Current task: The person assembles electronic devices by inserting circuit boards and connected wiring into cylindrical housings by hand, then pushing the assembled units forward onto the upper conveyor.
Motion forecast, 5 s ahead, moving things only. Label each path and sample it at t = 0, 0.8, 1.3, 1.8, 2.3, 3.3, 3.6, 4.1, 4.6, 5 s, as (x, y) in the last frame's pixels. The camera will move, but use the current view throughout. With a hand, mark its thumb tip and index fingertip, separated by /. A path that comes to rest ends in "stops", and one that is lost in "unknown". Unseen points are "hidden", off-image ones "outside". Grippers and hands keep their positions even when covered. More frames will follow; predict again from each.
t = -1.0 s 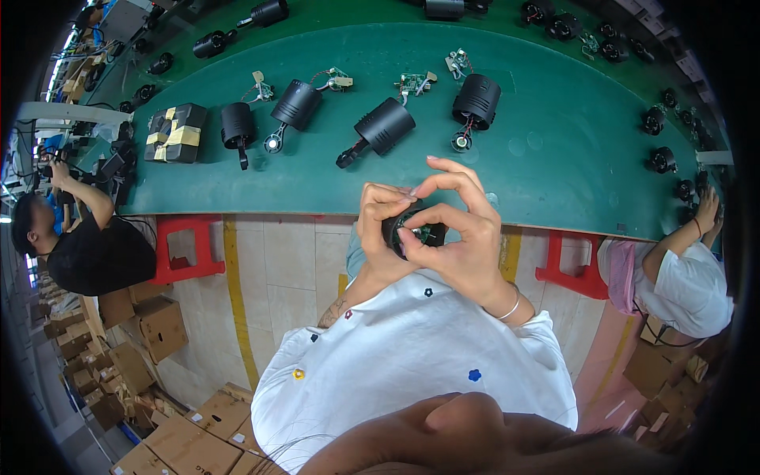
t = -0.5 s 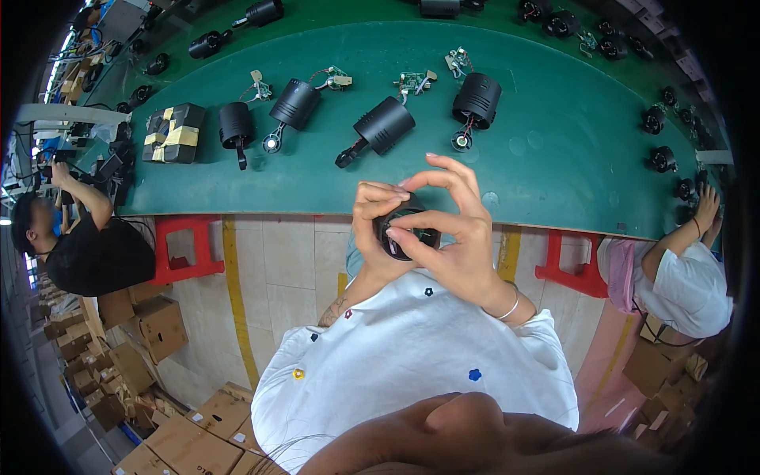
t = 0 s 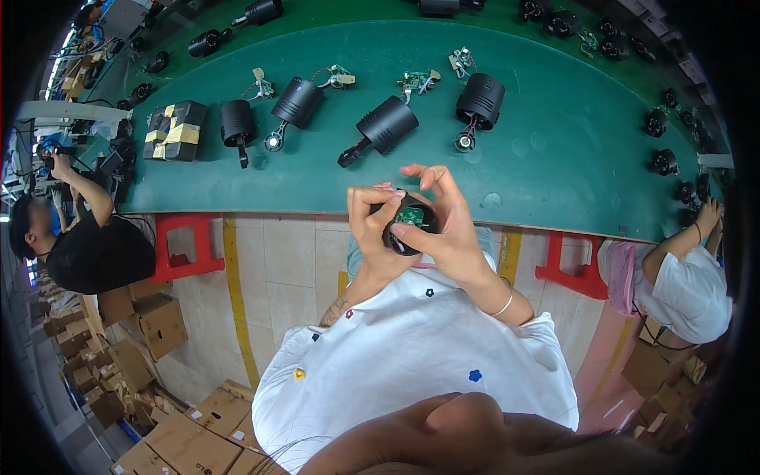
black cylindrical housing with inserted green circuit board: (408, 224) (413, 230) (401, 234) (407, 236) (400, 231) (403, 231) (393, 227) (395, 228) (401, 222) (557, 64)
left hand: (428, 219)/(405, 198) (416, 241)/(419, 203) (402, 239)/(409, 207) (404, 243)/(414, 209) (399, 240)/(409, 202) (406, 241)/(409, 205) (390, 235)/(397, 201) (391, 229)/(396, 199) (398, 227)/(403, 194) (421, 197)/(408, 165)
right hand: (393, 234)/(418, 187) (404, 233)/(415, 187) (395, 225)/(404, 187) (400, 228)/(412, 193) (401, 224)/(413, 192) (389, 245)/(407, 194) (387, 246)/(395, 187) (390, 242)/(388, 186) (394, 237)/(393, 184) (546, 69)/(561, 41)

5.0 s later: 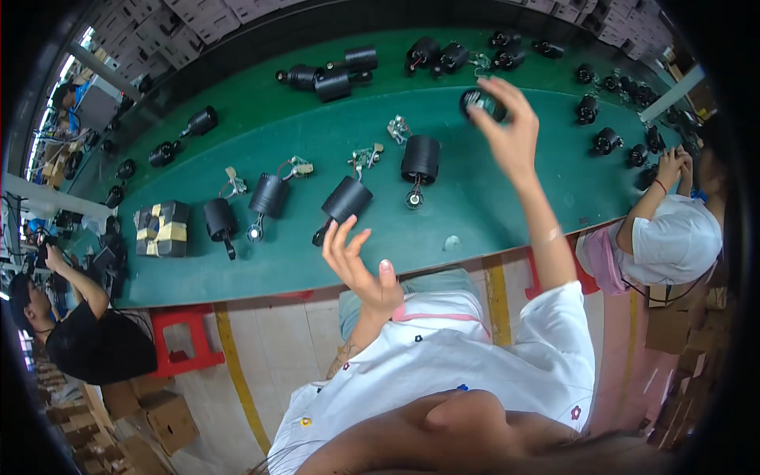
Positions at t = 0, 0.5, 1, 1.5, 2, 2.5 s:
black cylindrical housing with inserted green circuit board: (482, 106) (529, 80) stops
black cylindrical housing with dangling wired circuit board: (451, 58) (451, 58) (461, 58) (395, 278) (421, 321) (421, 312)
left hand: (390, 256)/(374, 232) (399, 246)/(387, 233) (401, 247)/(388, 234) (432, 291)/(395, 235) (442, 342)/(437, 300) (437, 329)/(431, 284)
right hand: (474, 114)/(481, 83) (499, 68)/(503, 51) (464, 63)/(472, 34) (427, 299)/(407, 284) (442, 255)/(433, 239) (453, 240)/(453, 215)

